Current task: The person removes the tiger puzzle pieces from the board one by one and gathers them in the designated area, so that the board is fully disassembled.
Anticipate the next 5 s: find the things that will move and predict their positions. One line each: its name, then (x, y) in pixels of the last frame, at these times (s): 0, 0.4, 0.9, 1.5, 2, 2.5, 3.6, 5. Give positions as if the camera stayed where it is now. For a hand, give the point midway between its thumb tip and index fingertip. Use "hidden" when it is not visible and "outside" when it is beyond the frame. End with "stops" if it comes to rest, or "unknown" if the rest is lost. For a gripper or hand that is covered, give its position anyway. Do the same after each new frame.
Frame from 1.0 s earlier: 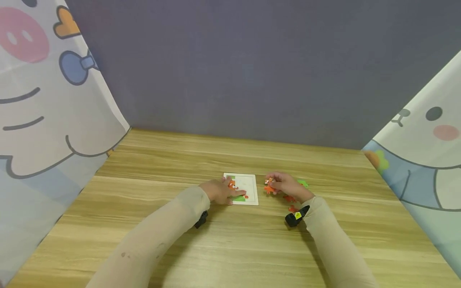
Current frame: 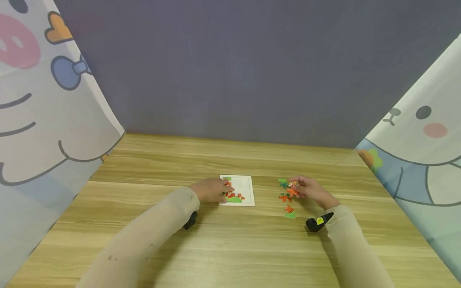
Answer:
orange and white puzzle piece: (293, 190) (298, 191) (302, 196) stops
right hand: (292, 186) (298, 187) (303, 193) (304, 194) (302, 197) (303, 198) (297, 195) (242, 196)

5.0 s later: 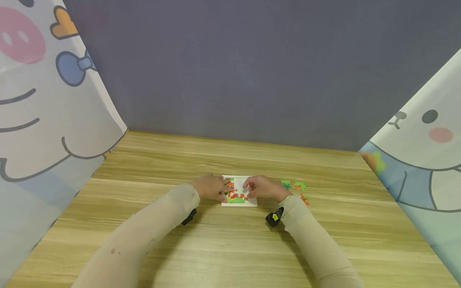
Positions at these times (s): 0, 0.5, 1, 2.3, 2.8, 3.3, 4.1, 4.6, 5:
green and orange edge puzzle piece: (240, 198) (240, 198) (240, 198) (239, 198) (240, 198) (240, 197) (244, 198) (252, 198) (265, 197)
right hand: (245, 197) (244, 201) (242, 202) (242, 201) (242, 201) (240, 200) (245, 199) (254, 199) (268, 199)

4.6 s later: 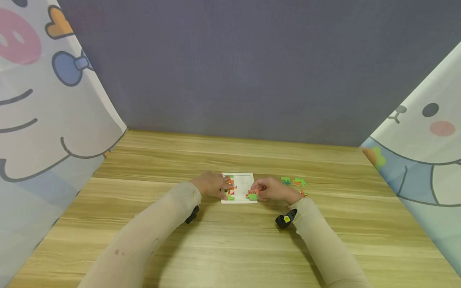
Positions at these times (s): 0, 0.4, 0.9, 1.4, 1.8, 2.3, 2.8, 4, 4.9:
green and orange edge puzzle piece: (252, 195) (265, 194) (279, 196) (288, 201) (295, 204) (304, 209) (309, 212) stops
right hand: (254, 197) (268, 197) (282, 199) (291, 201) (300, 203) (309, 208) (316, 211) (315, 215) (314, 208)

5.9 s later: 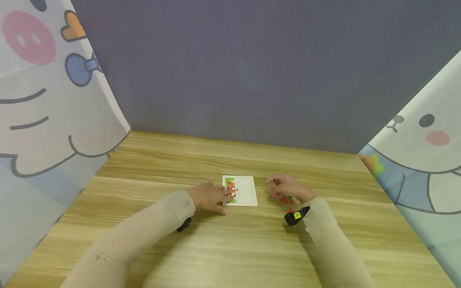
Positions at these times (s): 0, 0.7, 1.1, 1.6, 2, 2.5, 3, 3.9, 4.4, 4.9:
right hand: (268, 190) (238, 184) (236, 187) (234, 188) (233, 185) (233, 183) (236, 185) (230, 183) stops

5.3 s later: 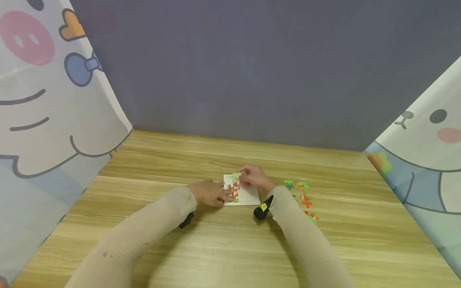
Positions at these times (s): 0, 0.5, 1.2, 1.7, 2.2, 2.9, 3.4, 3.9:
green and orange corner puzzle piece: (237, 178) (248, 176) (275, 178) (288, 181) (300, 181) (311, 182) (317, 183) (320, 186)
right hand: (237, 179) (248, 177) (276, 178) (291, 179) (303, 178) (317, 180) (323, 181) (327, 184)

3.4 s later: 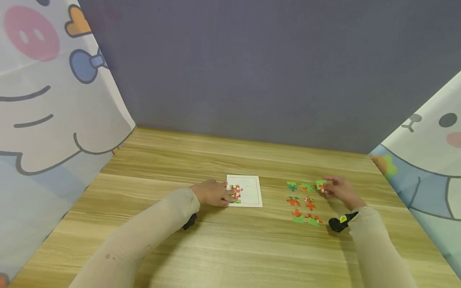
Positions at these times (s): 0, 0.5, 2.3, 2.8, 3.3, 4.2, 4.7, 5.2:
right hand: (327, 184) (332, 187) (331, 191) (325, 186) (307, 183) (283, 190) (270, 190) (255, 189)

